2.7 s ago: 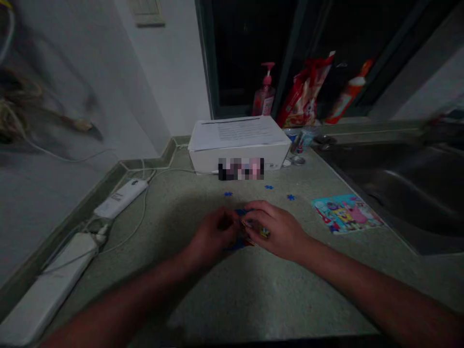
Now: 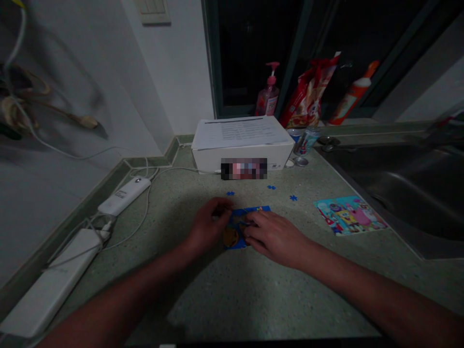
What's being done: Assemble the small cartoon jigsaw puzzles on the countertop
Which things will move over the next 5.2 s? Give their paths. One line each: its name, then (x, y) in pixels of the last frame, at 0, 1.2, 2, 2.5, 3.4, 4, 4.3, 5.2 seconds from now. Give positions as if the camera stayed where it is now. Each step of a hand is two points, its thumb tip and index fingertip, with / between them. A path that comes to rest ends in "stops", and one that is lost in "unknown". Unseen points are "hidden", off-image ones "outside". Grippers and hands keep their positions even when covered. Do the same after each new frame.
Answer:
small blue jigsaw piece: (294, 198) (294, 198) (294, 196) (295, 196) (246, 226) stops
left hand: (229, 211)/(231, 207) (223, 207)/(225, 204) (220, 208)/(224, 204) (221, 208)/(225, 205) (243, 231)/(246, 228) (237, 224)/(240, 224) (237, 224)/(240, 224) (239, 227)/(241, 224)
right hand: (248, 238)/(247, 238) (248, 240)/(245, 239) (292, 199)/(292, 198) (294, 199)/(292, 197) (247, 228)/(248, 227) (252, 225)/(246, 225) stops

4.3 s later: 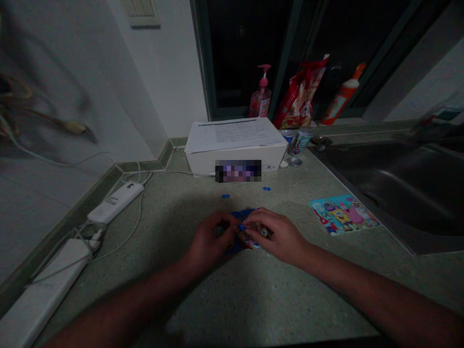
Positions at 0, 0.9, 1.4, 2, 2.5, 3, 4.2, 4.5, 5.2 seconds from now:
small blue jigsaw piece: (241, 227) (243, 228) (242, 228) (249, 216) (248, 215) (249, 215) (249, 213) (246, 214) (251, 214)
left hand: (234, 227)/(236, 227) (235, 230)/(238, 227) (235, 233)/(240, 226) (227, 220)/(231, 216) (230, 222)/(234, 218) (234, 222)/(239, 218) (239, 223)/(244, 219) (235, 220)/(239, 215) (226, 225)/(232, 218)
right hand: (248, 229)/(244, 227) (249, 231)/(245, 228) (248, 231)/(246, 227) (256, 219)/(249, 215) (256, 217)/(249, 214) (257, 217)/(250, 215) (256, 219)/(247, 216) (256, 221)/(247, 216) (258, 217)/(250, 215)

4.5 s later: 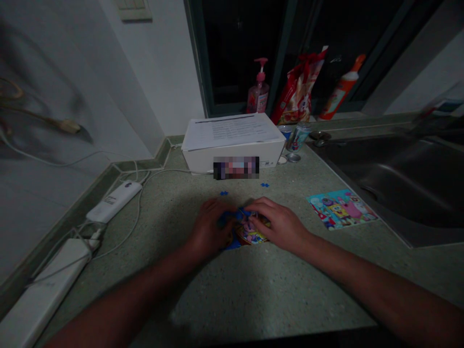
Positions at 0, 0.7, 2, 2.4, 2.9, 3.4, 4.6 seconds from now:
small blue jigsaw piece: (241, 211) (246, 211) (247, 211) (239, 220) (241, 224) stops
left hand: (232, 217)/(235, 212) (223, 222)/(229, 215) (220, 216)/(225, 210) (231, 223)/(236, 218) (235, 226)/(237, 221) (237, 229)/(239, 225) (237, 227)/(239, 229)
right hand: (253, 217)/(244, 213) (255, 214)/(246, 211) (256, 211)/(248, 208) (249, 220)/(243, 216) (246, 225)/(242, 222) (249, 225)/(244, 226) (248, 228)/(245, 228)

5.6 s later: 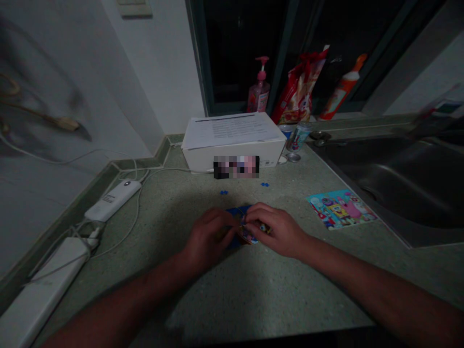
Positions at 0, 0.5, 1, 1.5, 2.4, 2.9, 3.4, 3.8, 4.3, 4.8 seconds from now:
small blue jigsaw piece: (243, 223) (243, 224) (242, 223) (242, 222) (246, 212) (242, 219) (241, 216) (248, 208) (249, 207) (245, 208)
left hand: (236, 226)/(237, 228) (235, 226)/(240, 231) (233, 225)/(238, 225) (233, 224)/(237, 222) (231, 220)/(233, 217) (232, 220)/(234, 218) (230, 219)/(234, 217) (227, 213)/(232, 213) stops
right hand: (248, 225)/(246, 226) (248, 225)/(246, 225) (248, 225)/(246, 224) (248, 224)/(245, 224) (252, 216)/(249, 216) (248, 220)/(245, 220) (250, 218)/(245, 217) (256, 210)/(250, 208) (258, 209)/(251, 208) (254, 211)/(247, 211)

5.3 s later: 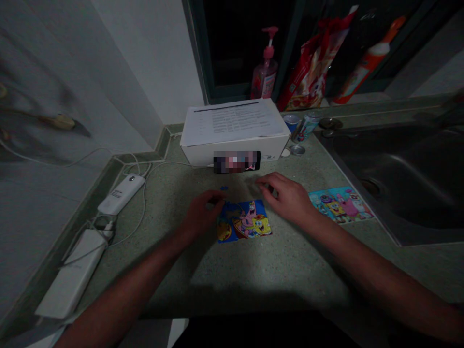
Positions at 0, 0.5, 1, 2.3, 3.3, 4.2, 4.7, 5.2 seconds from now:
small blue jigsaw piece: (257, 183) (257, 185) (231, 208) (231, 209) hidden hidden hidden hidden
left hand: (221, 202)/(226, 198) (217, 203)/(222, 202) (225, 208)/(227, 206) (223, 210)/(228, 207) (228, 221)/(234, 219) (207, 195)/(210, 194) stops
right hand: (262, 188)/(255, 185) (262, 190)/(256, 187) (237, 210)/(234, 208) (239, 212)/(237, 213) (239, 213)/(237, 213) (263, 185)/(258, 177) (265, 186)/(259, 180) (265, 185)/(258, 181)

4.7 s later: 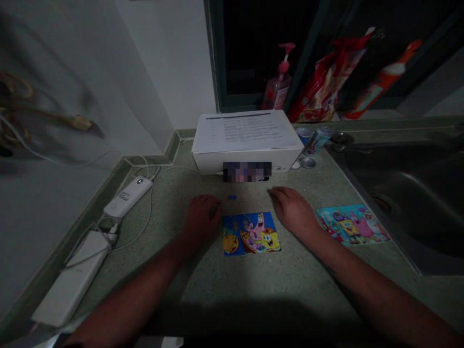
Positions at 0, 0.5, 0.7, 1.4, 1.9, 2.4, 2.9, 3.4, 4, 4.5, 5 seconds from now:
left hand: (217, 206)/(221, 204) (214, 205)/(218, 202) (215, 206)/(219, 203) (216, 207)/(221, 204) (218, 208)/(223, 205) (220, 210)/(224, 207) (221, 210)/(225, 207) (227, 206)/(232, 199) (229, 201)/(231, 200) stops

